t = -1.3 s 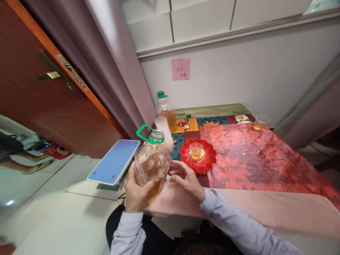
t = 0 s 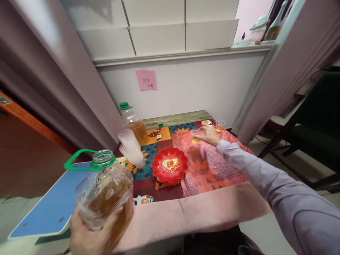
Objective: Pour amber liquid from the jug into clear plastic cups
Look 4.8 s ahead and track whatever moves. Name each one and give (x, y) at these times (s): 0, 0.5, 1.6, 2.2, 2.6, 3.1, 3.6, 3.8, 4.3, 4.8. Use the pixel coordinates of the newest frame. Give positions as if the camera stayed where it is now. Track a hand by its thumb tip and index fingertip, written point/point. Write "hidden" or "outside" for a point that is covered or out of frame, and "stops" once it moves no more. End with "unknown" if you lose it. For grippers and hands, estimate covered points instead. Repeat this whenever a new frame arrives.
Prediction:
large clear jug with green handle: (106, 200) (106, 198) (110, 197) (114, 197) (113, 196) (112, 195) (112, 194) (117, 193) (125, 187) (131, 188)
clear plastic cup: (197, 136) (210, 125) hidden (211, 128) stops
clear plastic cup: hidden hidden hidden (128, 141) (127, 142) (168, 157) (171, 162) stops
right hand: (193, 136)/(198, 132) (207, 124)/(211, 122) (191, 123)/(191, 119) (134, 154)/(131, 154) (132, 151)/(132, 152) (170, 159)/(171, 161) (173, 165)/(170, 154) (167, 167)/(169, 153) (135, 203)/(136, 175) (138, 203)/(137, 182)

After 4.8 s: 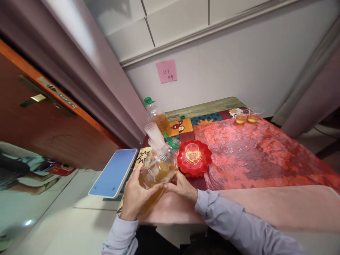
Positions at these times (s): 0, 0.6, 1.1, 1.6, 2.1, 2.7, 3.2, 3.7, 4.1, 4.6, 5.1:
left hand: (161, 182)/(145, 164) (160, 183)/(147, 163) (163, 178)/(153, 157) (164, 177)/(154, 157) (165, 176)/(156, 156) stops
right hand: (163, 187)/(162, 169) (162, 191)/(159, 177) (164, 184)/(161, 172) stops

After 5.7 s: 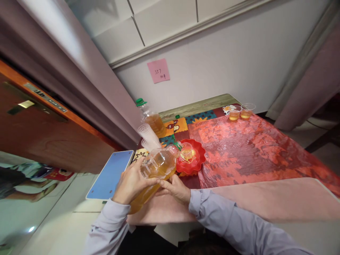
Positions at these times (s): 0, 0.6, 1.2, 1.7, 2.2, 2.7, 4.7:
clear plastic cup: (188, 152) (188, 152) (188, 152) (188, 152) (188, 152) (188, 152) (221, 112)
right hand: (158, 183)/(154, 174) (158, 183)/(154, 174) (158, 183)/(154, 174) (158, 183)/(154, 174) (158, 183)/(154, 174) (158, 185)/(161, 173) (217, 115)/(221, 110)

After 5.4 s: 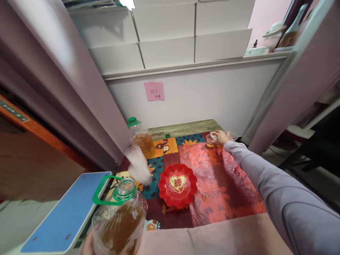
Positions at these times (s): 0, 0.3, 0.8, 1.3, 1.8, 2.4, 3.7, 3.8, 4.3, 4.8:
large clear jug with green handle: hidden (120, 225) (123, 224) (120, 230) (119, 230) (121, 229) (132, 221) (133, 222) (137, 222) (138, 224)
clear plastic cup: hidden hidden (133, 159) (136, 160) (134, 160) (178, 183) stops
right hand: (210, 142)/(211, 136) (210, 142)/(212, 133) (145, 176)/(140, 172) (143, 176)/(144, 176) (141, 174)/(142, 174) (179, 187)/(181, 189) (141, 246)/(138, 212) outside/(135, 217) (141, 249)/(136, 218) (143, 247)/(137, 219)

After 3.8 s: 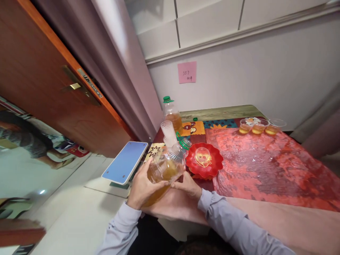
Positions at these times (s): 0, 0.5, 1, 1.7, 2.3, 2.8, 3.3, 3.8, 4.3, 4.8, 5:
large clear jug with green handle: (165, 170) (167, 171) (168, 173) (170, 170) (171, 168) stops
left hand: (167, 180)/(154, 158) (169, 178)/(160, 157) (169, 177)/(161, 156) (173, 174)/(167, 151) (174, 173)/(170, 150) stops
right hand: (169, 188)/(166, 168) (171, 185)/(166, 169) (173, 184)/(167, 170) (173, 181)/(168, 170) (174, 180)/(169, 169) stops

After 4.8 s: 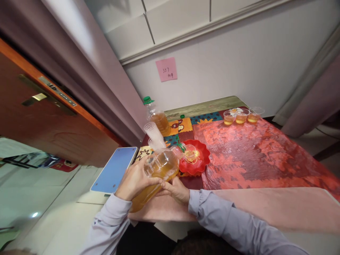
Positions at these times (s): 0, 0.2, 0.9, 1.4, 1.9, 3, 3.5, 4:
large clear jug with green handle: (157, 173) (157, 173) (157, 173) (157, 173) (157, 173) (158, 171) (151, 176) (143, 180)
left hand: (160, 178)/(154, 155) (159, 178)/(154, 155) (160, 178)/(154, 154) (160, 178)/(155, 155) (160, 177)/(155, 154) (160, 179)/(147, 158) (153, 188)/(135, 171) (146, 192)/(128, 179)
right hand: (160, 185)/(157, 173) (160, 185)/(157, 173) (160, 185)/(156, 174) (160, 185)/(156, 174) (160, 185)/(156, 175) (159, 185)/(160, 171) (154, 202)/(156, 178) (187, 159)/(190, 144)

